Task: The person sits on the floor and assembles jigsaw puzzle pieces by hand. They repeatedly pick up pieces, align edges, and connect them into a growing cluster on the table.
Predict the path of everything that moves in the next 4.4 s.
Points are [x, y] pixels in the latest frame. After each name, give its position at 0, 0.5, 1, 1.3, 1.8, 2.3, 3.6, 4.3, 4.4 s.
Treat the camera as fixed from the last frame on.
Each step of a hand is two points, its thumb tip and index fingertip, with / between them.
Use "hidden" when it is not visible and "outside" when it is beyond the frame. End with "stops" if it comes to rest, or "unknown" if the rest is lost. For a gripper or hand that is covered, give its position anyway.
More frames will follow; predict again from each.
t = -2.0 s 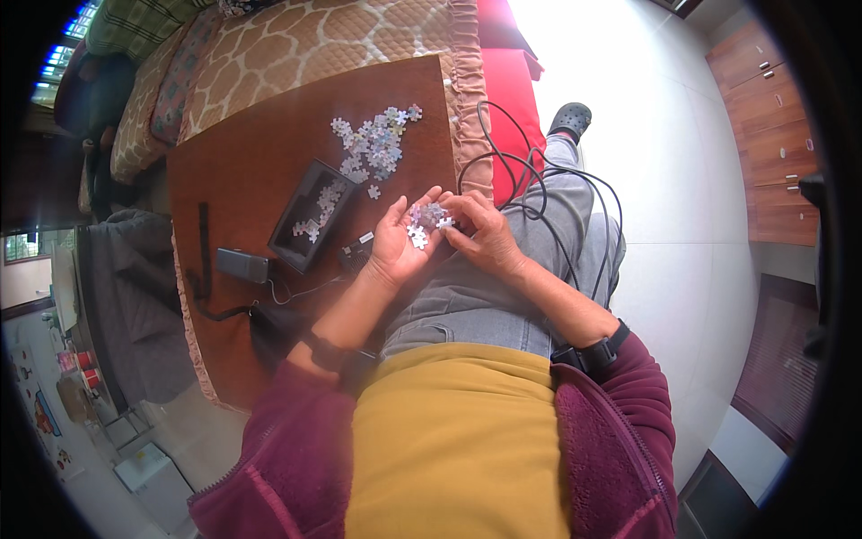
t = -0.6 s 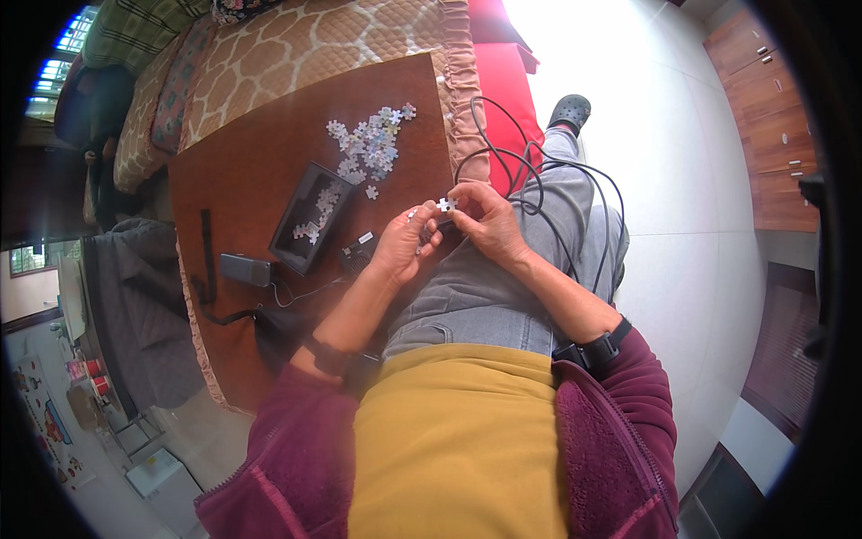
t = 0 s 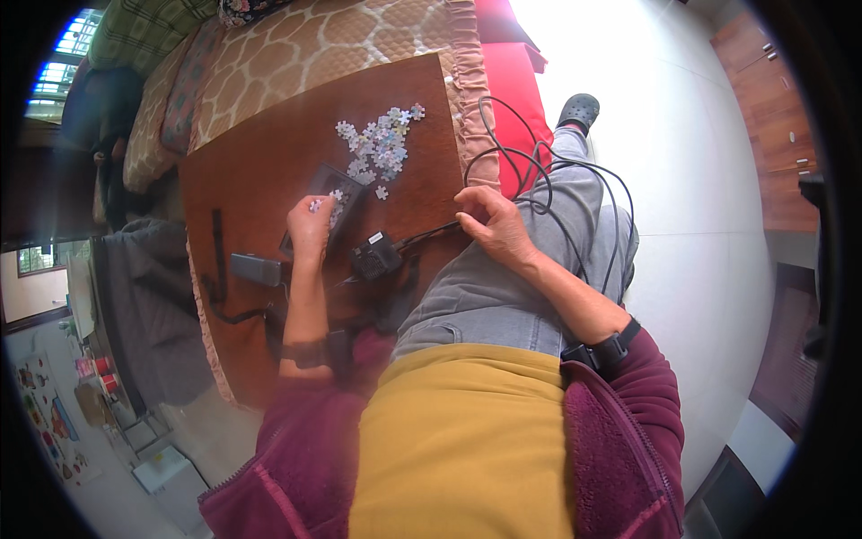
handful of puzzle pieces: [314, 206] [390, 217] [445, 232] [433, 239] [455, 227] [476, 215] stops
single puzzle piece: hidden hidden [452, 213] [452, 213] [475, 203] [450, 196] hidden hidden hidden
left hand: [330, 195]/[329, 198] [381, 185]/[411, 185] [441, 197]/[466, 196] [438, 201]/[454, 218] [467, 209]/[475, 208] [440, 199]/[443, 204] [386, 189]/[381, 186] [452, 202]/[453, 199] [451, 201]/[453, 200]
right hand: [462, 216]/[461, 201] [459, 218]/[460, 201] [457, 221]/[456, 216] [465, 215]/[466, 210] [473, 190]/[438, 202] [496, 179]/[459, 182] [507, 172]/[460, 177] [500, 175]/[454, 181] [500, 175]/[454, 181]

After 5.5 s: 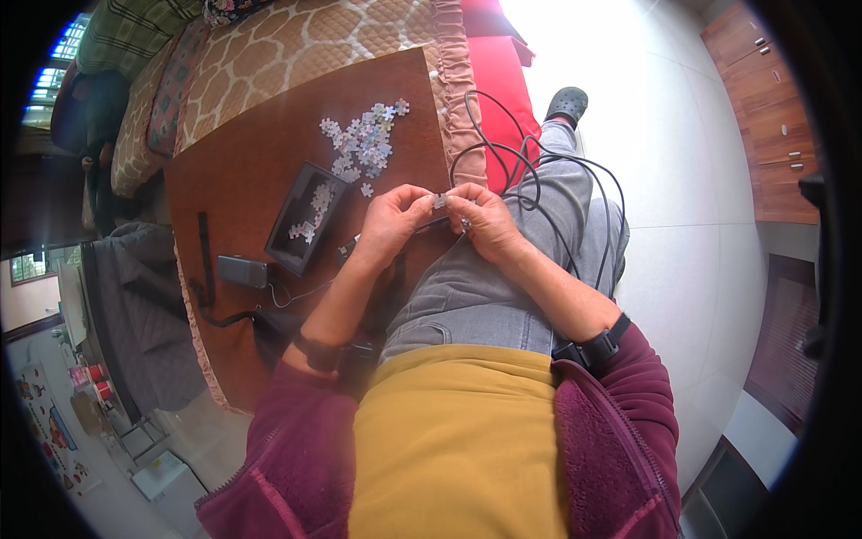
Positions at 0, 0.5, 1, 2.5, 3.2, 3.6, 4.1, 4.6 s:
single puzzle piece: [439, 201] [436, 197] [432, 209] [436, 204] [404, 198] hidden hidden hidden
left hand: [431, 201]/[433, 201] [431, 201]/[432, 204] [425, 199]/[427, 203] [434, 203]/[438, 205] [393, 197]/[397, 200] [305, 191]/[300, 188] [423, 194]/[427, 201] [431, 197]/[431, 203]
right hand: [449, 198]/[448, 200] [447, 197]/[445, 202] [437, 209]/[439, 215] [449, 199]/[450, 204] [457, 190]/[456, 200] [455, 190]/[452, 199] stops

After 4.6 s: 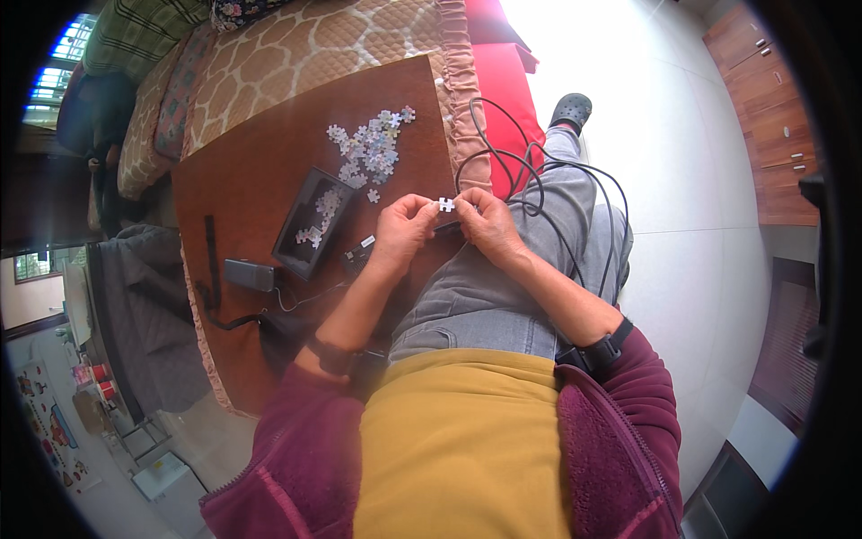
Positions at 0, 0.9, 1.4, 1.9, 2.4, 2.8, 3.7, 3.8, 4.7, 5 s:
left hand: [436, 203]/[436, 209] [364, 196]/[361, 195] [465, 221]/[461, 235] [453, 219]/[454, 226] [446, 219]/[446, 222] [437, 211]/[437, 216] [335, 198]/[329, 202] [366, 196]/[362, 196] [453, 220]/[453, 206] [442, 206]/[441, 207]
right hand: [458, 200]/[456, 211] [500, 170]/[458, 176] [502, 171]/[459, 174] [500, 172]/[458, 175] [461, 199]/[455, 201] [463, 196]/[455, 200] [492, 174]/[456, 180] [492, 175]/[456, 180] [484, 179]/[449, 194] [482, 180]/[447, 195]

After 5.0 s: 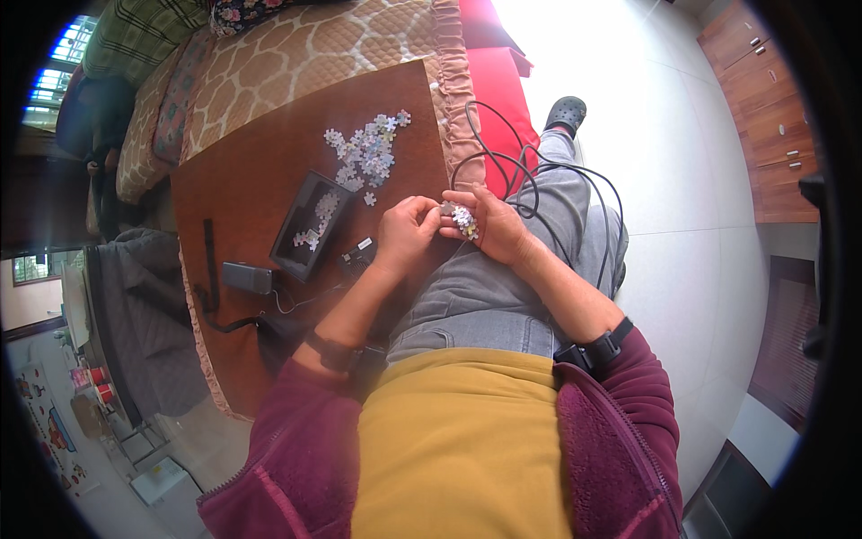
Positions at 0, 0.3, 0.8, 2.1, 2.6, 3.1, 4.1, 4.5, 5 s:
single puzzle piece: [446, 208] [431, 202] [418, 200] [437, 212] [397, 201] hidden hidden hidden hidden
left hand: [438, 209]/[437, 209] [423, 204]/[424, 209] [410, 200]/[410, 207] [425, 209]/[425, 213] [387, 198]/[384, 204] [344, 195]/[341, 191] [446, 218]/[451, 200] [434, 210]/[441, 204] [444, 223]/[441, 212]
right hand: [477, 182]/[443, 197] [479, 180]/[444, 195] [479, 180]/[444, 194] [458, 197]/[452, 207] [475, 181]/[448, 193] [481, 177]/[445, 189] [477, 181]/[441, 199] [467, 189]/[441, 201] [463, 196]/[442, 202]

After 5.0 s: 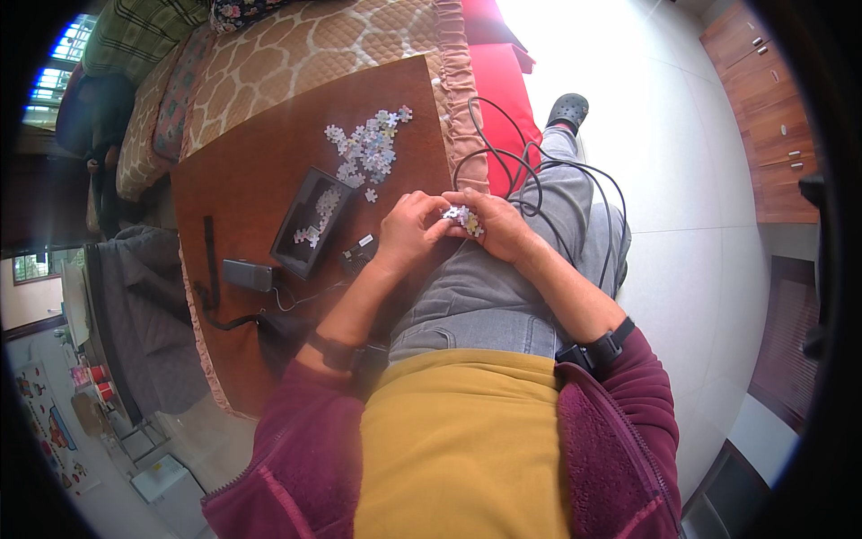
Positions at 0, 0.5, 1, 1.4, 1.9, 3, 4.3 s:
single puzzle piece: hidden [449, 210] [429, 199] [429, 199] hidden hidden hidden
left hand: [446, 220]/[443, 208] [440, 212]/[437, 210] [421, 198]/[420, 205] [419, 198]/[421, 203] [364, 186]/[364, 190] [435, 210]/[435, 214] [438, 218]/[436, 221]
right hand: [465, 192]/[444, 198] [456, 207]/[445, 197] [454, 214]/[444, 200] [453, 214]/[447, 204] [456, 214]/[446, 201] [453, 206]/[450, 196] [448, 210]/[448, 213]

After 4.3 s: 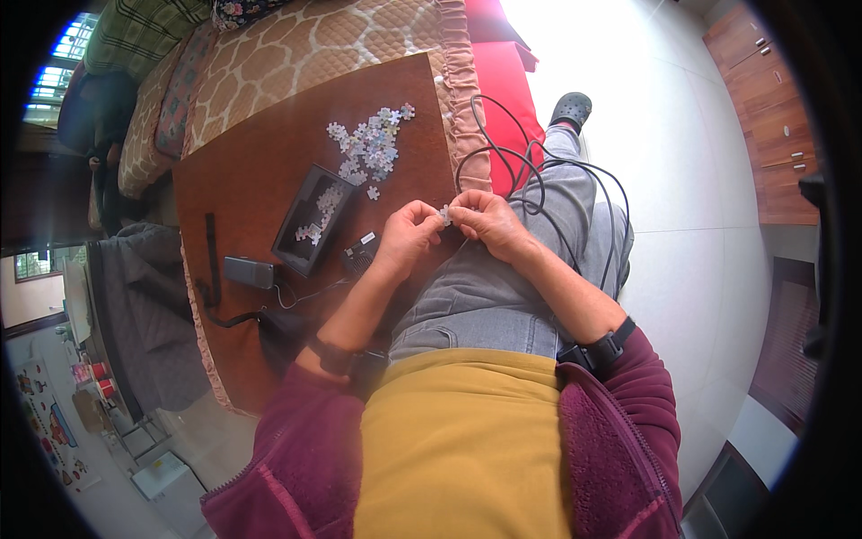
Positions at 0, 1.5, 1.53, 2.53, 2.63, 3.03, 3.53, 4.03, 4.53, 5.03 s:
black rectangular box: [312, 220] [312, 220] [312, 220] [312, 220] [312, 220] [312, 220] [312, 220] [312, 220] [312, 220] [296, 212]
single puzzle piece: [444, 214] [430, 198] [432, 199] hidden hidden hidden hidden hidden hidden hidden
left hand: [440, 216]/[439, 219] [419, 198]/[433, 201] [421, 199]/[434, 202] [460, 224]/[452, 210] [460, 222]/[454, 211] [433, 197]/[432, 201] [433, 194]/[434, 200] [436, 196]/[437, 203] [327, 198]/[323, 202] [335, 229]/[292, 175]

